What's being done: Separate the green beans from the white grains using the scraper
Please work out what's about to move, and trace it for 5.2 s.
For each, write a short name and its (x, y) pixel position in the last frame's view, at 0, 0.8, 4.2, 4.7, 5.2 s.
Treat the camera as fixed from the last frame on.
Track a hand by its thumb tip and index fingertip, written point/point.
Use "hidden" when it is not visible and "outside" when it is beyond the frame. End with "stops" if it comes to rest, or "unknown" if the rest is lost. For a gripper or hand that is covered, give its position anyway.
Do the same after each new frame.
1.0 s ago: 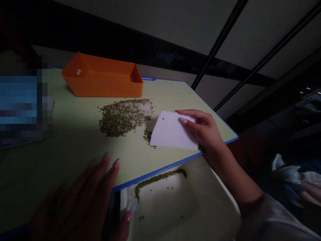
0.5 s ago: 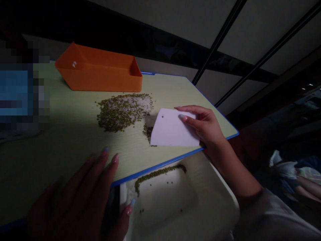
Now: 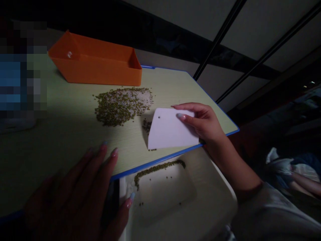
white plastic scraper: (173, 128) (172, 141) (187, 126) (184, 133) (186, 127)
right hand: (177, 117)/(175, 108) (176, 128)/(171, 118) (191, 115)/(193, 106) (187, 122)/(185, 113) (191, 116)/(192, 107)

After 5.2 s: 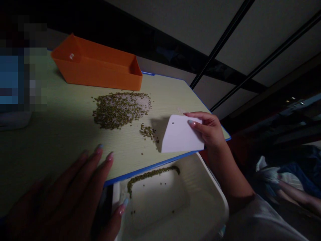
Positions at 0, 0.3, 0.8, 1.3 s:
white plastic scraper: (182, 134) (179, 131) (178, 141) (164, 126)
left hand: (115, 202)/(112, 161) (116, 201)/(114, 161) (124, 203)/(115, 162) (118, 199)/(115, 160)
right hand: (188, 123)/(189, 115) (186, 120)/(186, 113) (182, 129)/(180, 121) (171, 117)/(168, 107)

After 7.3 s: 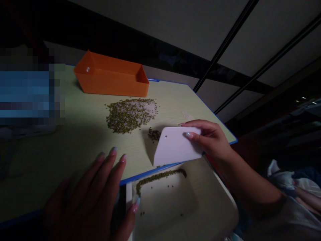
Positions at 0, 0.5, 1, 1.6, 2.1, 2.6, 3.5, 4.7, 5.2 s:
white plastic scraper: (178, 145) (193, 131) (191, 131) (188, 134) (187, 135) (185, 136) (184, 139) (178, 139) (177, 139)
right hand: (184, 135)/(182, 127) (202, 125)/(202, 116) (202, 123)/(202, 117) (194, 124)/(189, 117) (195, 124)/(187, 118) (192, 124)/(186, 119) (190, 128)/(186, 124) (184, 126)/(178, 121) (184, 128)/(180, 122)

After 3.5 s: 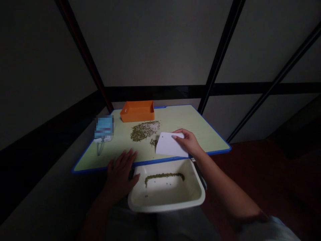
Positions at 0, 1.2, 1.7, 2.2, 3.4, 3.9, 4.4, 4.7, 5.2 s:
white plastic scraper: (171, 145) (165, 144) (165, 144) (164, 146) (172, 128) (173, 126) (171, 131) (170, 132) (169, 133)
right hand: (173, 137)/(174, 135) (169, 136)/(166, 133) (168, 137)/(167, 134) (167, 139)/(165, 135) (175, 121)/(175, 120) (176, 121)/(176, 119) (174, 125)/(174, 123) (172, 126)/(172, 124) (171, 127)/(171, 125)

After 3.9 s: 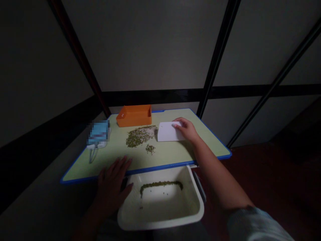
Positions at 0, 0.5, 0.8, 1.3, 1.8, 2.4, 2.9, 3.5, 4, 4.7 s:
white plastic scraper: (171, 131) (168, 136) (167, 137) (166, 138) (166, 140) (167, 138) (165, 138) (167, 136) (164, 140) (162, 141)
right hand: (173, 125)/(173, 123) (171, 130)/(171, 127) (169, 131)/(169, 129) (168, 132)/(168, 130) (168, 133)/(168, 131) (169, 131)/(169, 129) (168, 131)/(168, 129) (169, 130)/(169, 127) (166, 133)/(165, 131) (164, 134)/(163, 132)

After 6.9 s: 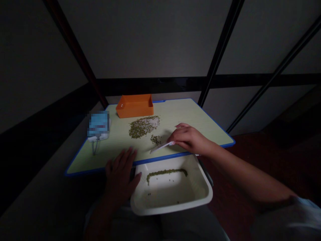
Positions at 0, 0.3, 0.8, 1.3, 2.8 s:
white plastic scraper: (164, 145) (168, 144) (157, 167) (164, 160) (168, 142)
left hand: (139, 170)/(135, 156) (139, 170)/(136, 156) (139, 170)/(135, 156) (138, 170)/(134, 156) (133, 167)/(134, 150)
right hand: (172, 144)/(169, 146) (177, 144)/(173, 145) (162, 183)/(150, 171) (172, 176)/(159, 165) (178, 148)/(168, 140)

